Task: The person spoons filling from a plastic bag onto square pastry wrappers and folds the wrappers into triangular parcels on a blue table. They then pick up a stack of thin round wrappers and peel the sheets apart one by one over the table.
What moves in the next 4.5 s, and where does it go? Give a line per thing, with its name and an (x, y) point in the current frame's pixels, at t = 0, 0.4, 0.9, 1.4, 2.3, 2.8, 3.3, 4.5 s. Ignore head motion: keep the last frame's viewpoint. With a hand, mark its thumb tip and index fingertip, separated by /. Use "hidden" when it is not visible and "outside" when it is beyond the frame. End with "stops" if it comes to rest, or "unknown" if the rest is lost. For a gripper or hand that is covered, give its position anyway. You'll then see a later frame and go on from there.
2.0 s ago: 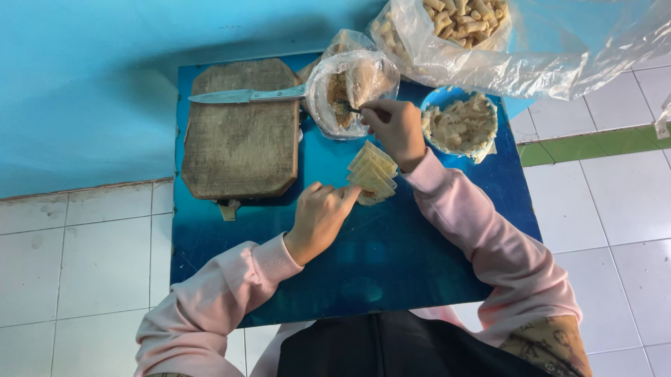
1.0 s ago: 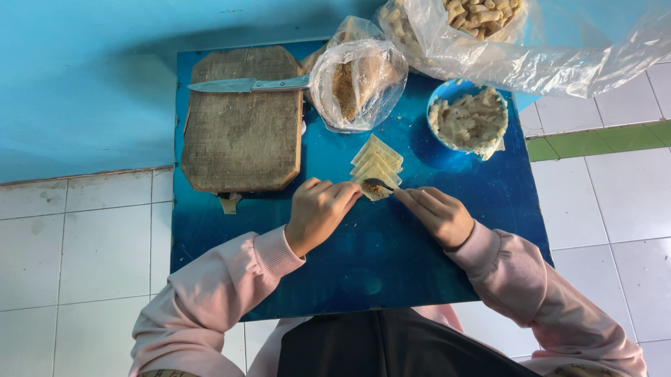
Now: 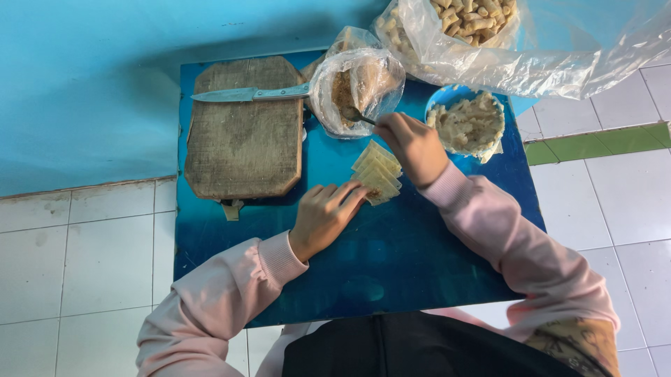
left hand: (361, 199)/(363, 188) (362, 199)/(372, 180) (360, 204)/(367, 189) (360, 210)/(368, 194) (362, 210)/(370, 195) (363, 215)/(372, 199) (363, 212)/(374, 199) (371, 197)/(367, 190)
right hand: (374, 131)/(380, 124) (391, 175)/(388, 165) (396, 196)/(394, 188) (395, 191)/(393, 183) (389, 200)/(380, 191) (400, 206)/(388, 196) (406, 205)/(383, 196) (387, 200)/(380, 190)

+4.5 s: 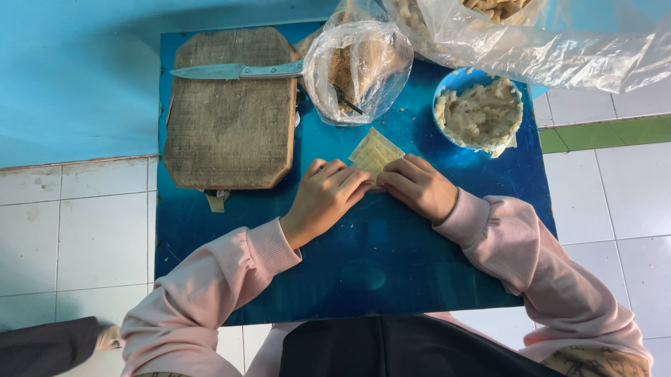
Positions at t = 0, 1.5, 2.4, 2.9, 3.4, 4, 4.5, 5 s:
left hand: (369, 187)/(366, 179) (367, 183)/(363, 179) (365, 181)/(365, 178) (370, 182)/(365, 179) (368, 186)/(365, 177) (371, 182)/(368, 175) (369, 180)/(369, 171) (366, 174)/(366, 166)
right hand: (387, 189)/(380, 179) (383, 182)/(379, 175) (380, 184)/(378, 176) (383, 177)/(382, 170) (381, 184)/(377, 176) (385, 182)/(380, 171) stops

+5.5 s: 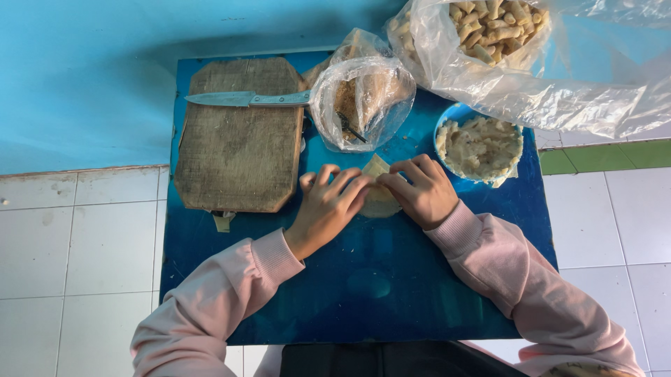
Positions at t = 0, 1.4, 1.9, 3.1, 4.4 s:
small dark metal spoon: (353, 133) (353, 133) (353, 133) (353, 133) (364, 117)
left hand: (364, 193)/(368, 182) (356, 206)/(360, 201) (360, 210)/(359, 201) (365, 211)/(363, 204) (366, 202)/(371, 194)
right hand: (388, 186)/(381, 177) (547, 93)/(550, 69) (458, 184)/(462, 163) (424, 195)/(388, 178) (375, 121)/(370, 109)

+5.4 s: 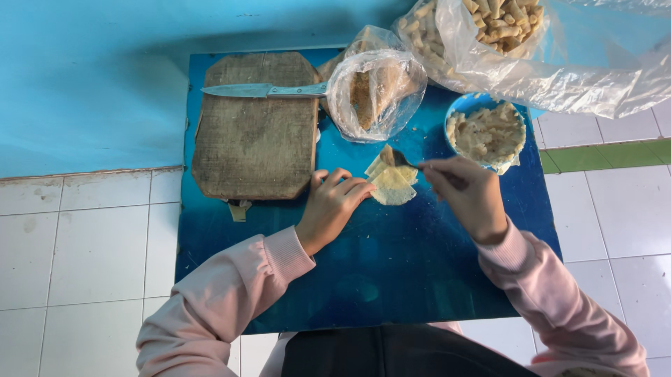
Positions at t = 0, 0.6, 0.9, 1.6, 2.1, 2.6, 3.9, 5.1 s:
small dark metal spoon: (409, 163) (402, 189) (397, 193) (409, 164) (368, 127) stops
left hand: (371, 198)/(371, 187) (379, 193)/(371, 187) (376, 193)/(370, 189) (375, 196)/(373, 189) (372, 201)/(374, 193) (370, 200)/(379, 174) (364, 209)/(377, 200) (363, 207)/(380, 195)
right hand: (430, 175)/(425, 166) (423, 209)/(414, 195) (428, 214)/(409, 200) (441, 192)/(423, 171) (388, 143)/(387, 123) (409, 203)/(410, 195) (398, 204)/(397, 190) (410, 212)/(393, 199)

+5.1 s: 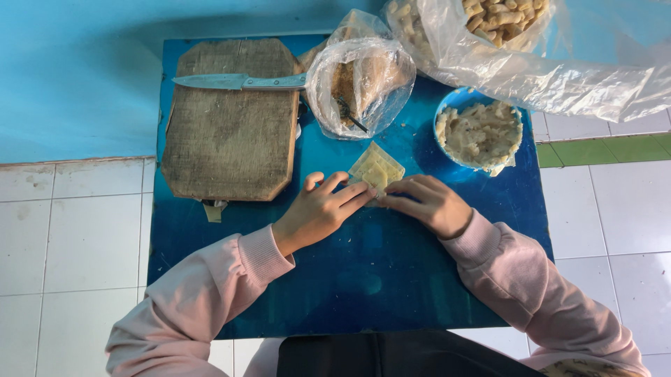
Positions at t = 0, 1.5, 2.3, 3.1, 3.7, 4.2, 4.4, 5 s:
left hand: (354, 203)/(371, 191) (362, 199)/(365, 192) (361, 190)/(359, 184) (364, 185)/(362, 167) (357, 189)/(359, 182) (362, 184)/(358, 180) (364, 179)/(361, 178) (367, 180)/(359, 179)
right hand: (402, 209)/(384, 196) (389, 195)/(383, 187) (384, 190)/(379, 184) (384, 188)/(381, 178) (383, 193)/(379, 183) (383, 184)/(383, 177) (385, 181)/(388, 174) (383, 191)/(382, 179)

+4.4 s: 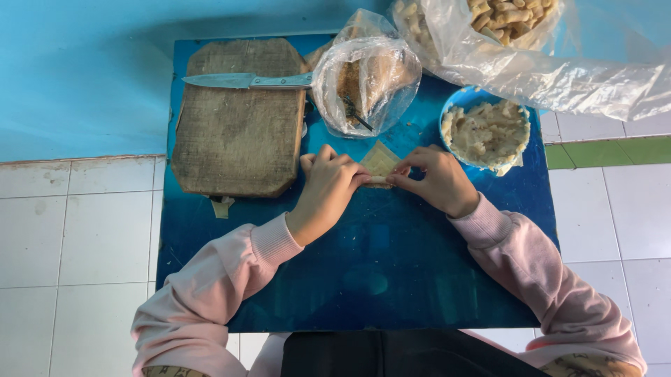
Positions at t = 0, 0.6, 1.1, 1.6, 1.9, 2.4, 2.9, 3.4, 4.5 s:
square yellow pastry wrapper: (377, 177) (379, 177) (378, 176) (376, 173) (376, 174) (376, 169) (375, 167) (375, 158) (373, 140)
left hand: (370, 179)/(367, 177) (373, 179)/(365, 178) (376, 184)/(372, 179) (371, 173)/(366, 171) (372, 174)/(372, 172) (373, 176)/(368, 170) (372, 172)/(370, 167) (373, 168)/(373, 157) (372, 161)/(363, 151)
right hand: (391, 181)/(395, 174) (389, 190)/(388, 179) (389, 185)/(385, 176) (391, 179)/(384, 171) (390, 186)/(385, 173) (389, 181)/(385, 172) (388, 172)/(384, 163) (390, 177)/(379, 158) (384, 145)/(384, 134)

